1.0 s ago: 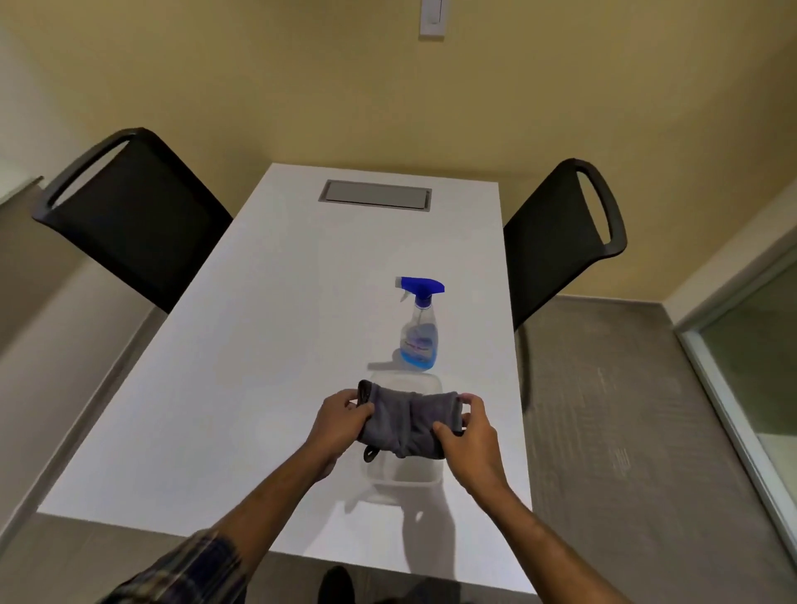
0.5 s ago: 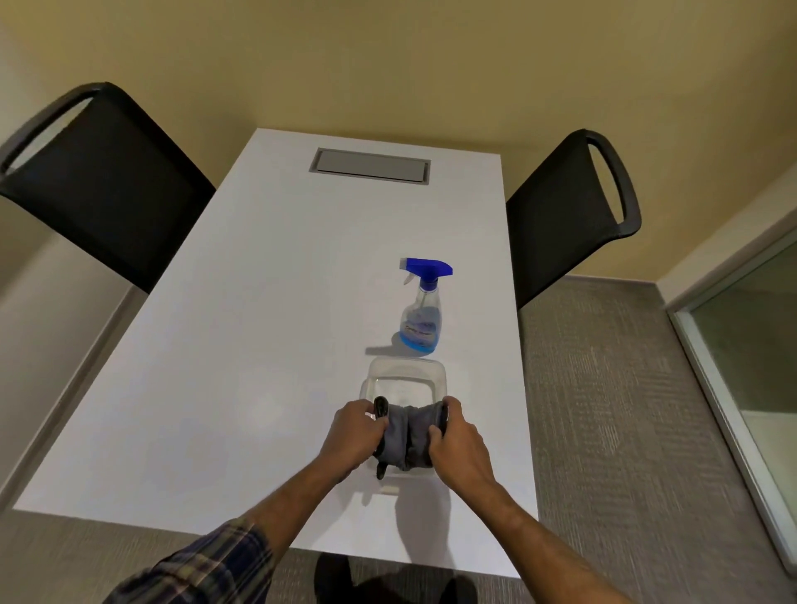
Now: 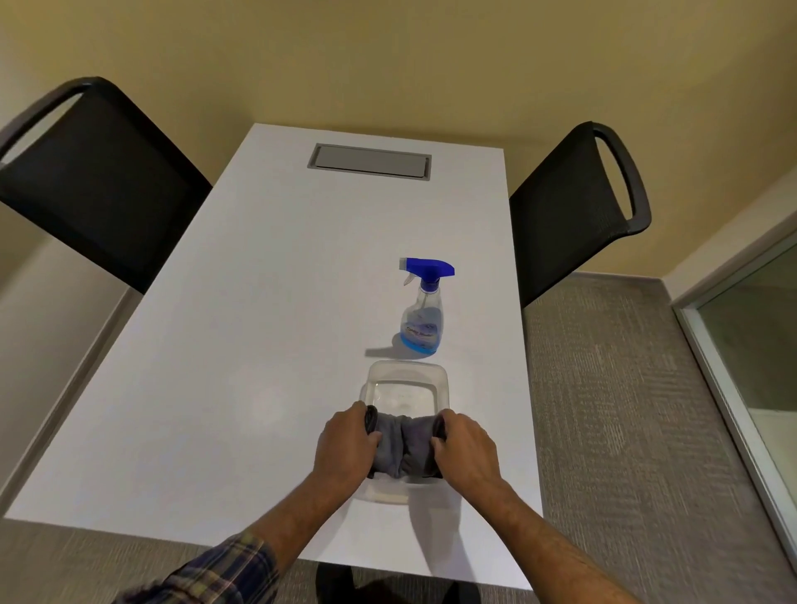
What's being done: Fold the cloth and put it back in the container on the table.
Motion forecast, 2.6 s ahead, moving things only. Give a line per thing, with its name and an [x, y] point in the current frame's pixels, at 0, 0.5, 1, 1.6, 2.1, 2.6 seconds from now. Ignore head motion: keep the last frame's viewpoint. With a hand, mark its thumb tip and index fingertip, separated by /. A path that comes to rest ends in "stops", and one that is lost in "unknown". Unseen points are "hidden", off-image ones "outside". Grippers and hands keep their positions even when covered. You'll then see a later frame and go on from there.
spray bottle with blue nozzle: [423, 311] [423, 311] [425, 308] [419, 342] [410, 375] [420, 382]
left hand: [377, 428]/[367, 416] [407, 339]/[396, 315] [415, 324]/[400, 296] [420, 358]/[414, 328] [416, 384]/[416, 358] [391, 396]/[376, 379]
right hand: [437, 431]/[440, 426] [425, 333]/[454, 308] [416, 310]/[425, 294] [416, 356]/[418, 323] [409, 386]/[411, 358] [457, 375]/[458, 353]

